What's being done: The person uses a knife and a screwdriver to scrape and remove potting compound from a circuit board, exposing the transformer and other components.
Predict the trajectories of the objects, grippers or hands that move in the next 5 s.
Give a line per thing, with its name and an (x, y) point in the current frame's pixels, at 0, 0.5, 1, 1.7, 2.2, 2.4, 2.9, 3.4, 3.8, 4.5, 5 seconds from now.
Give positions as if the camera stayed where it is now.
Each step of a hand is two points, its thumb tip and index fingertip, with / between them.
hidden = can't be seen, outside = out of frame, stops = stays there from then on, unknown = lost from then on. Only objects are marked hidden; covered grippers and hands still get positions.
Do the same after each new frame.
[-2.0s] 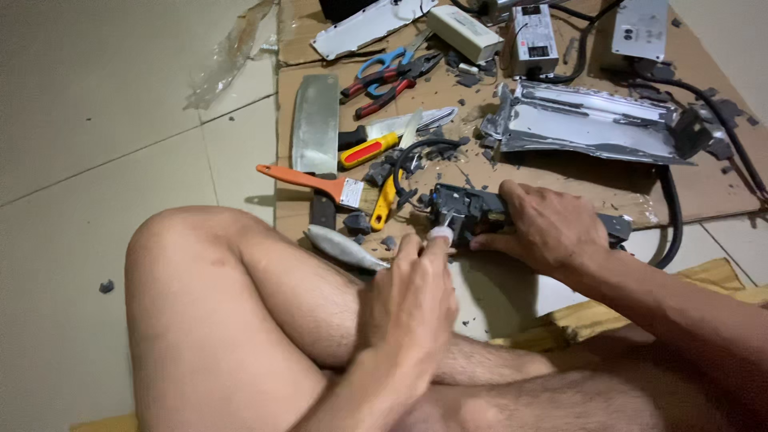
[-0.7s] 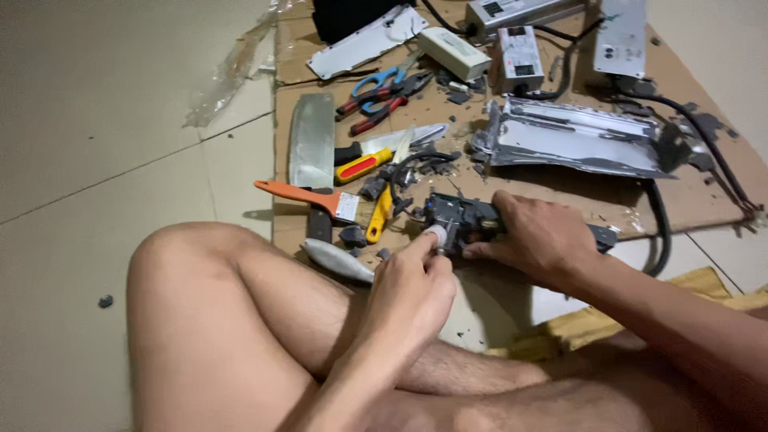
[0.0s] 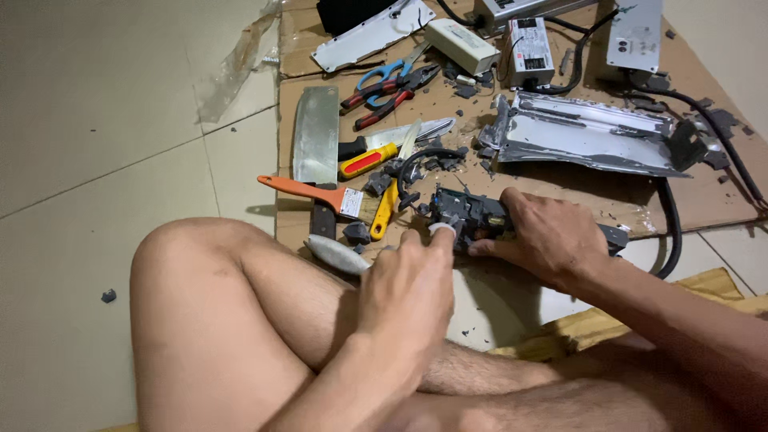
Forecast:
dark gray potted circuit board: (522, 226) (523, 228) (515, 249) (529, 249) (533, 249) (532, 250) (527, 245) (526, 247) (529, 243) (523, 236) (516, 242)
small flathead screwdriver: (437, 237) (427, 233) (414, 244) (458, 228) hidden hidden hidden hidden hidden (453, 218) hidden
left hand: (426, 269)/(439, 242) (422, 242)/(422, 235) (406, 253)/(413, 241) (453, 235)/(453, 239) (451, 217)/(451, 236) (469, 224)/(460, 243) (484, 216)/(484, 226) (479, 258)/(469, 242) (460, 222)/(461, 235) (438, 214)/(431, 227) (461, 251)/(438, 227)
right hand: (469, 249)/(520, 222) (471, 249)/(512, 218) (470, 260)/(501, 218) (490, 278)/(518, 224) (490, 278)/(519, 222) (489, 277)/(515, 222) (491, 274)/(519, 225) (491, 276)/(525, 224) (487, 269)/(523, 219) (476, 250)/(524, 214) (477, 266)/(521, 219)

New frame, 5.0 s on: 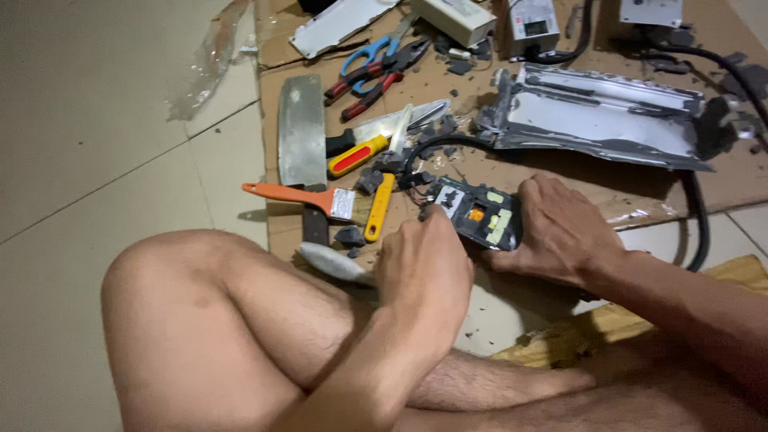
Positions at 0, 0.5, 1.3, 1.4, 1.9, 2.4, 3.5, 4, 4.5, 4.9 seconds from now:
dark gray potted circuit board: (518, 232) (515, 229) (523, 224) (523, 222) (520, 223) (524, 225) (512, 228) (513, 223) (521, 217) (518, 211)
small flathead screwdriver: hidden hidden hidden hidden hidden hidden (384, 251) (386, 248) (402, 232) hidden
left hand: (454, 256)/(430, 228) (464, 236)/(455, 237) (486, 237)/(490, 245) (485, 247)/(487, 246) (447, 190)/(450, 205) (484, 248)/(474, 242) (379, 263)/(387, 242) (385, 265)/(389, 240) (410, 236)/(422, 224) (424, 217)/(433, 222)
right hand: (477, 261)/(524, 205) (481, 261)/(529, 215) (499, 249)/(528, 209) (506, 252)/(530, 210) (475, 255)/(523, 206) (503, 254)/(530, 209) (463, 244)/(505, 189) (480, 241)/(500, 200) (466, 220)/(502, 204) (468, 212)/(495, 189)

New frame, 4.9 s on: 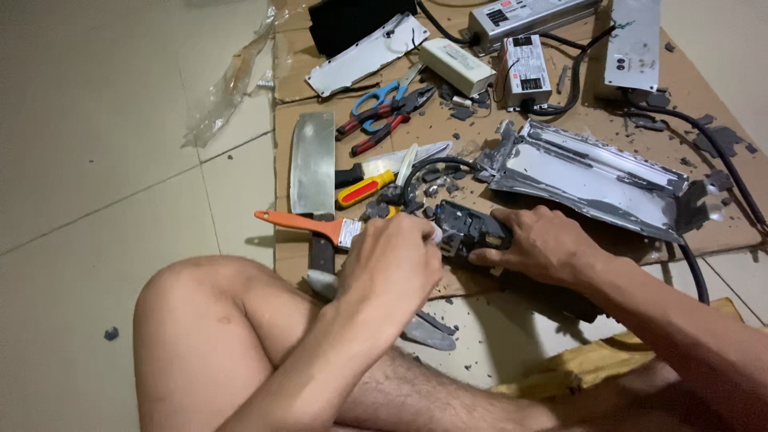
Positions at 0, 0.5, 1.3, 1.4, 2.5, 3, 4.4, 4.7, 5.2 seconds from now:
left hand: (433, 256)/(439, 260) (461, 258)/(454, 256) (443, 271)/(443, 250) (440, 255)/(444, 246) (423, 255)/(435, 256) (429, 256)/(438, 249) (434, 236)/(435, 235) (468, 263)/(456, 249) (452, 245)/(450, 239)

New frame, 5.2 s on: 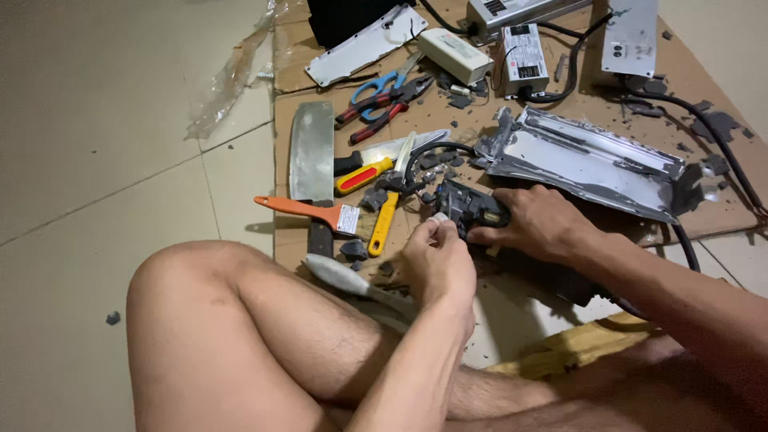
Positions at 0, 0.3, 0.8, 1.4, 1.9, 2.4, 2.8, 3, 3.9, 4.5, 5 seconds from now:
dark gray potted circuit board: (514, 234) (514, 233) (515, 231) (523, 228) (516, 254) (523, 255) stops
small flathead screwdriver: hidden hidden hidden hidden (421, 246) (413, 245) hidden hidden hidden (400, 230) (416, 263)
left hand: (447, 224)/(446, 221) (435, 216)/(431, 203) (466, 229)/(454, 211) (431, 199)/(425, 192) (420, 262)/(428, 248) (387, 259)/(408, 254) (406, 232)/(417, 231) (416, 233)/(427, 234) (405, 235)/(403, 233) (404, 238)/(409, 238) (424, 283)/(427, 281)
right hand: (467, 226)/(493, 206) (468, 230)/(498, 210) (476, 228)/(499, 207) (483, 220)/(506, 209) (486, 275)/(491, 246) (491, 278)/(493, 243) (489, 277)/(495, 247) (493, 274)/(496, 247) (487, 280)/(497, 247) (486, 284)/(499, 249) (491, 273)/(518, 247)

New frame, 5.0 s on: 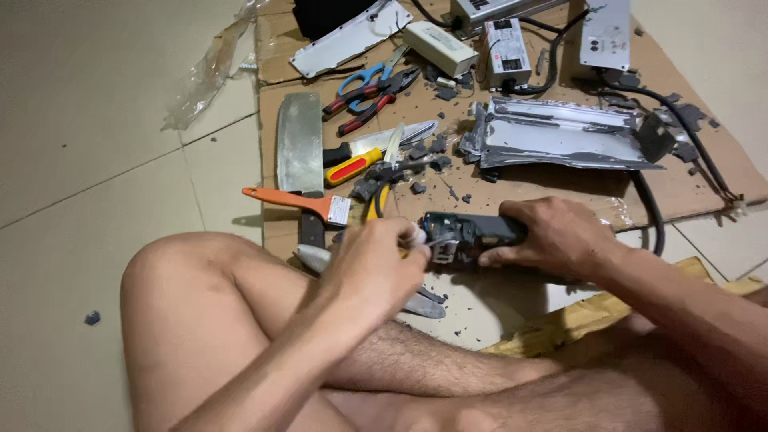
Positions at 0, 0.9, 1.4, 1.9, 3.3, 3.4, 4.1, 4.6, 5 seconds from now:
small flathead screwdriver: (415, 248) hidden hidden hidden (476, 218) (472, 221) (434, 225) (436, 244) (430, 253)
left hand: (425, 267)/(426, 266) (453, 232)/(443, 240) (462, 227)/(457, 237) (491, 234)/(475, 232) (473, 232)/(483, 236) (463, 222)/(471, 226) (420, 209)/(431, 213) (440, 259)/(441, 250) (433, 269)/(432, 261)
right hand: (485, 259)/(509, 233) (473, 239)/(505, 238) (476, 227)/(507, 238) (474, 229)/(511, 237) (474, 223)/(509, 232) (473, 226)/(513, 236) (475, 211)/(510, 219) (474, 256)/(502, 205) (473, 244)/(501, 198)

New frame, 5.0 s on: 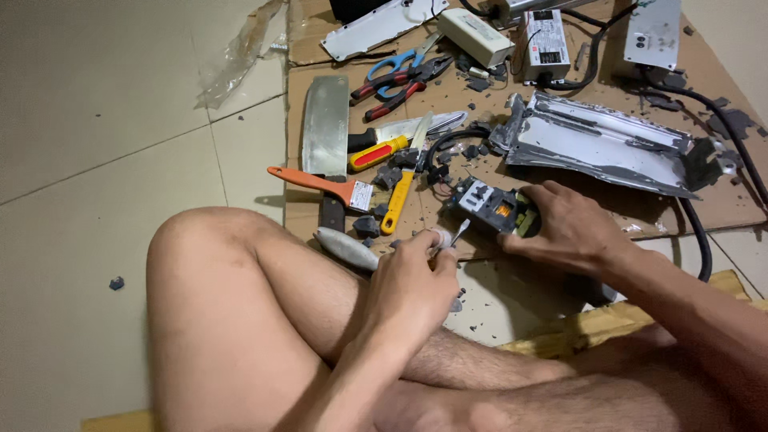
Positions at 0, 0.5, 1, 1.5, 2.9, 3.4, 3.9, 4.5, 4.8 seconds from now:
dark gray potted circuit board: (533, 232) (551, 227) (540, 219) (543, 231) (534, 233) (536, 236) (540, 237) (539, 243) (535, 241)
small flathead screwdriver: (451, 245) (438, 236) (429, 234) (428, 237) hidden hidden hidden (434, 233) (425, 221)
left hand: (454, 261)/(452, 253) (431, 245)/(441, 231) (421, 244)/(427, 228) (419, 245)/(429, 231) (440, 198)/(450, 211) (451, 203)/(452, 189) (469, 203)/(469, 203) (426, 242)/(429, 225) (416, 236)/(418, 223)
right hand: (494, 240)/(527, 195) (535, 196)/(532, 212) (519, 199)/(527, 171) (528, 187)/(525, 205) (486, 214)/(518, 209) (483, 215)/(513, 208) (485, 217)/(515, 206) (465, 256)/(524, 225) (491, 248)/(520, 217)

